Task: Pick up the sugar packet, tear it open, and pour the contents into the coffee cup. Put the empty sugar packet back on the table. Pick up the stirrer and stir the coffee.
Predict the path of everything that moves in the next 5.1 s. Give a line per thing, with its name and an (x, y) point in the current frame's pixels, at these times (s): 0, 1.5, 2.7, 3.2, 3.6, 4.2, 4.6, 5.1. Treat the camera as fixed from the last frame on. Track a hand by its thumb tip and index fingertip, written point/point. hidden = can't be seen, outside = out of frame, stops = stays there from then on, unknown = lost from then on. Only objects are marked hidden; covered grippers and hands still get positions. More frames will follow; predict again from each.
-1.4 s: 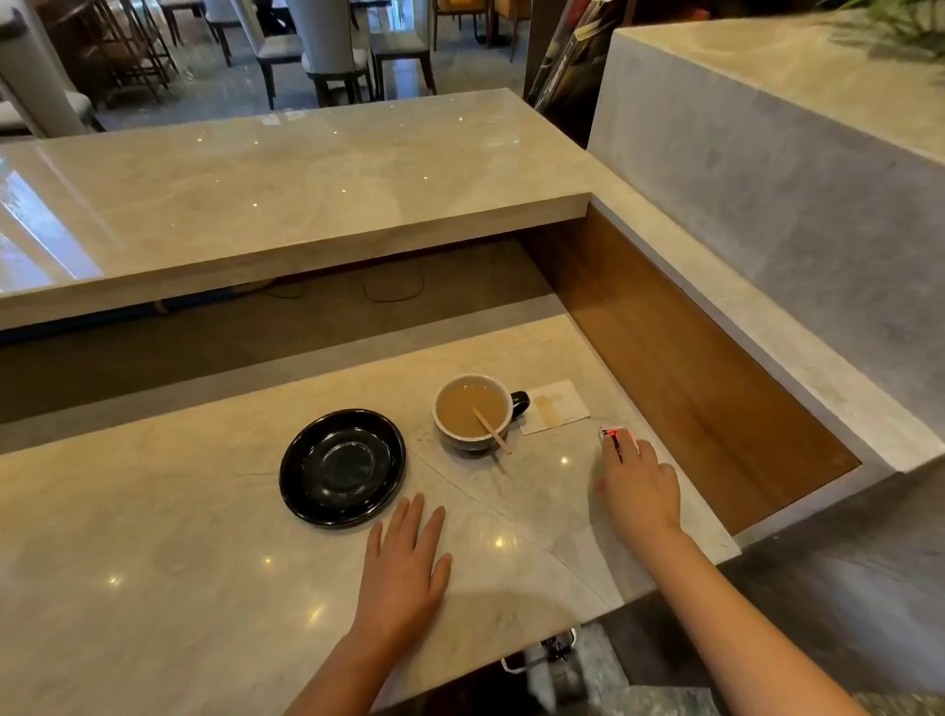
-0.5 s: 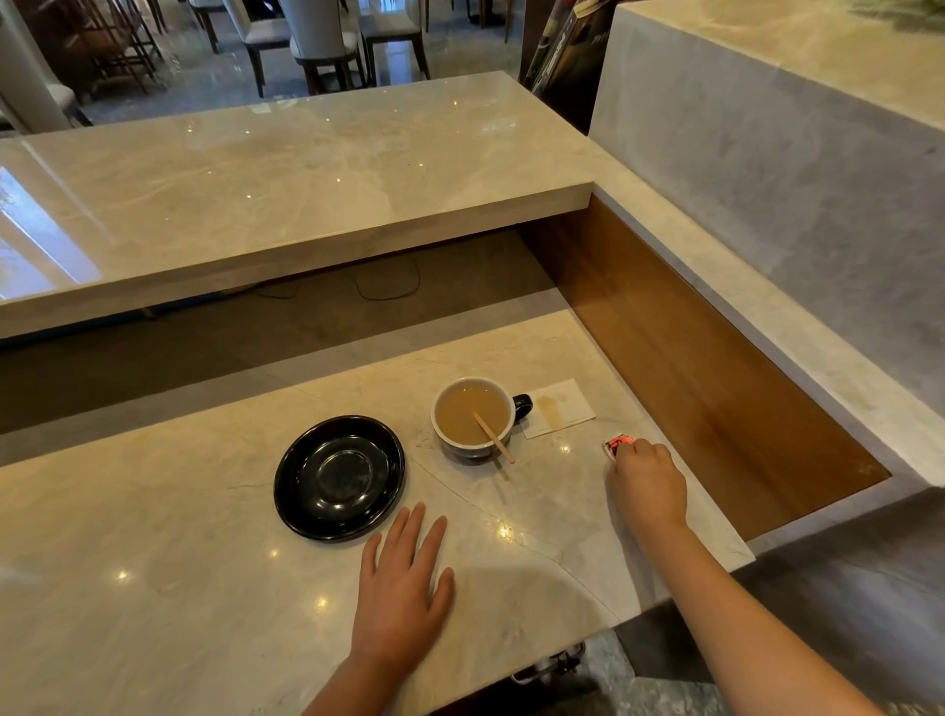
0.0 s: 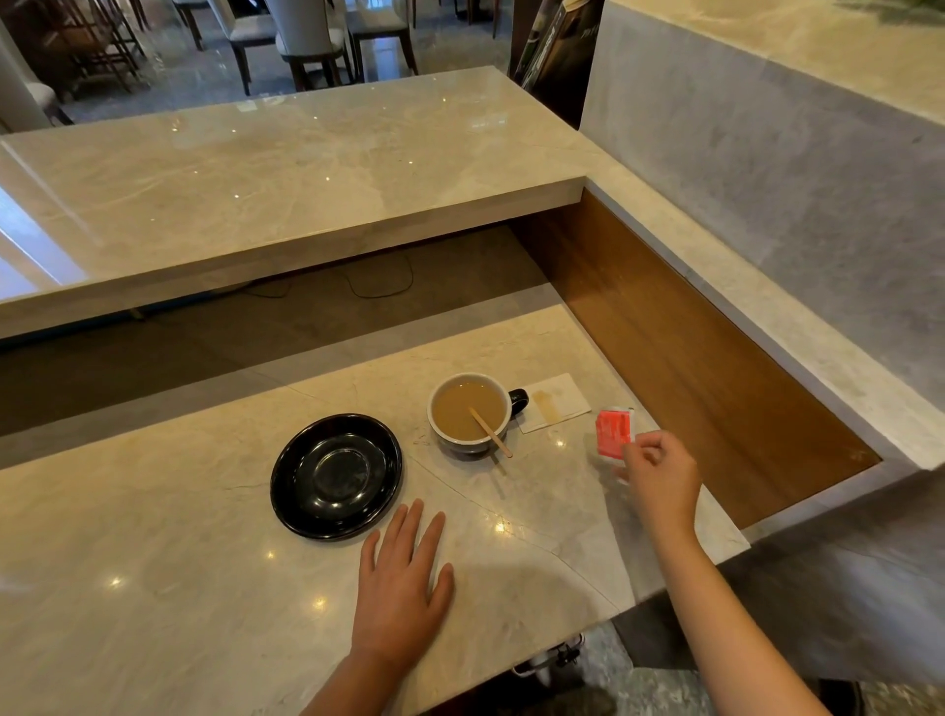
red sugar packet: (614, 433) (496, 371) (541, 355) (608, 419) (623, 448) (614, 451) stops
wooden stirrer: (490, 433) (490, 433) (490, 433) (490, 433) (490, 433) (490, 433) (490, 433) (488, 396)
right hand: (627, 443)/(623, 446) (504, 379)/(505, 356) (539, 382)/(531, 368) (614, 444)/(620, 442) (627, 466)/(626, 465) (612, 482)/(612, 476) (522, 483)/(524, 434) (497, 399)/(490, 388)

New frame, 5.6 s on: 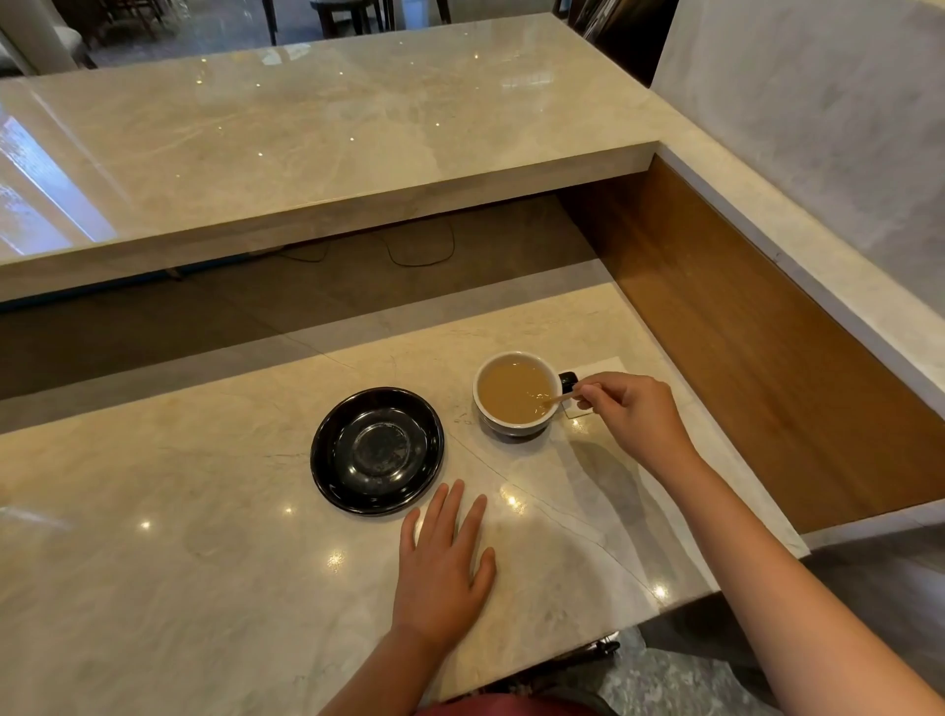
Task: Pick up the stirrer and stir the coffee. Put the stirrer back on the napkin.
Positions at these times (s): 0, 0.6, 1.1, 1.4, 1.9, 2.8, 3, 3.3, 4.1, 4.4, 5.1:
wooden stirrer: (564, 397) (545, 375) (555, 397) (541, 380) (564, 392) (558, 385) (563, 398) (540, 398) (559, 405) (580, 398) (647, 380)
right hand: (586, 386)/(574, 387) (566, 364)/(553, 368) (573, 378)/(559, 386) (563, 366)/(549, 368) (582, 373)/(568, 384) (576, 373)/(565, 379) (584, 378)/(570, 388) (565, 375)/(549, 381) (581, 382)/(567, 394) (631, 381)/(611, 387) (700, 376)/(681, 370)

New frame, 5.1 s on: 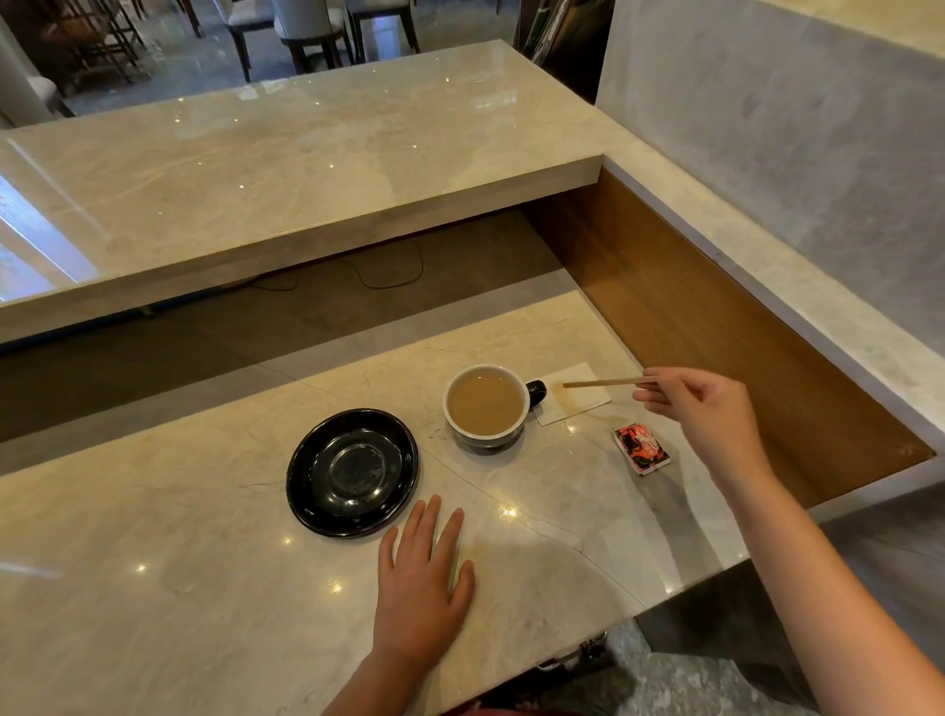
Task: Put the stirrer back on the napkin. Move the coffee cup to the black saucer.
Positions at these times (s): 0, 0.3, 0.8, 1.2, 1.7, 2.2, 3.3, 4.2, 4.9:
wooden stirrer: (608, 382) (576, 397) (574, 421) stops
black and white coffee cup: (486, 406) (486, 406) (486, 406) (486, 406) (486, 406) (482, 406) (412, 413) (334, 454) (338, 460)
right hand: (655, 375)/(638, 371) (607, 433)/(591, 409) (621, 480)/(597, 452) (600, 481)/(592, 462) (510, 446)/(510, 400) (474, 447)/(459, 365) (409, 463)/(387, 374) (336, 498)/(304, 416) (348, 505)/(304, 426)

